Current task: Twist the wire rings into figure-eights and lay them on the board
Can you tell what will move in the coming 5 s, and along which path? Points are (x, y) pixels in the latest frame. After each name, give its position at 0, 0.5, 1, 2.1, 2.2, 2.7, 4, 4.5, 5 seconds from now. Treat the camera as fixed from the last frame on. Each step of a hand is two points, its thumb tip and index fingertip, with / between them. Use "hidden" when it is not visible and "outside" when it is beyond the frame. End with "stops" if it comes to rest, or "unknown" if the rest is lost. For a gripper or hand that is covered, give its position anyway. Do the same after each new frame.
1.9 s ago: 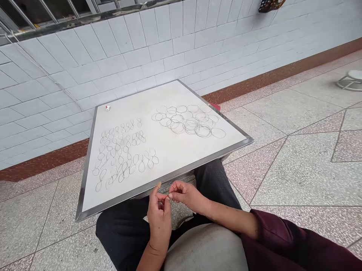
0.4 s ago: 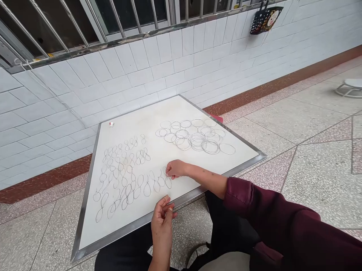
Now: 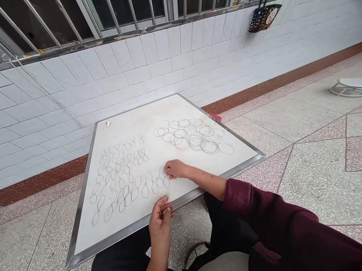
left hand: (168, 204)/(166, 198) (169, 201)/(169, 190) (169, 199)/(172, 190) (165, 186)/(161, 174) (165, 186)/(161, 174) (160, 207)/(160, 197) (159, 213)/(162, 205) stops
right hand: (165, 174)/(166, 174) (166, 172)/(166, 170) (168, 172)/(167, 171) (169, 175)/(167, 174) (169, 175)/(167, 174) (176, 175)/(173, 176) (222, 157)/(218, 156) (231, 154)/(232, 156) (235, 153)/(232, 152)

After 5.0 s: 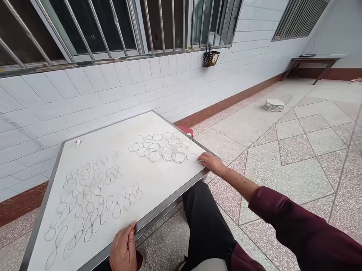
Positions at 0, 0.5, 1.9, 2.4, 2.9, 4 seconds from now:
thin wire ring: (198, 160) (202, 162) (147, 241) (145, 245) (140, 245) (145, 244)
left hand: (132, 233)/(135, 224) (133, 233)/(137, 226) (133, 246)/(136, 236) (134, 252)/(134, 242) (128, 249)/(129, 234) (142, 243)/(127, 221)
right hand: (200, 162)/(198, 161) (201, 162)/(202, 164) (157, 218)/(160, 220) (156, 225)/(156, 226) (156, 231)/(156, 237) (161, 242)/(138, 227)

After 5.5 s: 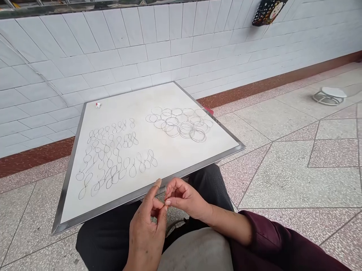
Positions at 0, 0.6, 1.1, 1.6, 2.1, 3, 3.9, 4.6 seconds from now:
thin wire ring: (166, 202) (165, 197) (164, 197) (163, 194) (163, 197) (163, 199) (163, 205) (151, 200)
left hand: (166, 204)/(158, 181) (166, 205)/(155, 181) (165, 203)/(159, 183) (167, 201)/(156, 184) (167, 202)/(156, 182) (168, 203)/(153, 183) (168, 208)/(158, 186) (154, 200)/(141, 186)
right hand: (166, 204)/(168, 195) (165, 204)/(169, 196) (162, 203)/(169, 198) (163, 199)/(167, 196) (163, 204)/(167, 198) (162, 202)/(166, 200) (161, 199)/(163, 198) (156, 211)/(158, 211)

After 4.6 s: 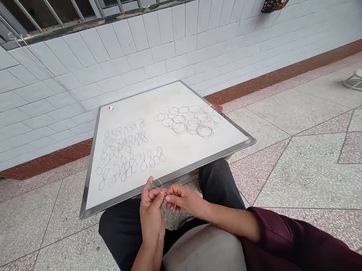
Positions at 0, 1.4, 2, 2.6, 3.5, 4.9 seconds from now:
right hand: (165, 199)/(168, 200) (167, 201)/(167, 200) (166, 200)/(165, 195) (167, 197)/(167, 197) (168, 194)/(168, 196) (168, 197)/(166, 191)

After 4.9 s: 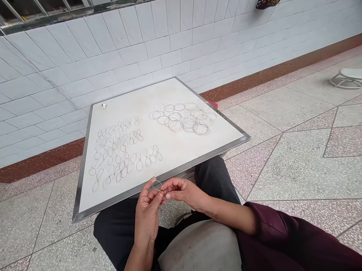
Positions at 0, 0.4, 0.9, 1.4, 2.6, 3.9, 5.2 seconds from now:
right hand: (165, 197)/(163, 191) (164, 197)/(161, 191) (161, 204)/(157, 190) (163, 204)/(157, 186) (162, 195)/(166, 189) (163, 197)/(166, 192) (164, 200)/(167, 202)

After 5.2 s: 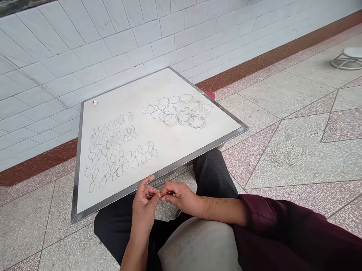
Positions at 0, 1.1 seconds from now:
right hand: (160, 199)/(163, 200) (163, 190)/(165, 192)

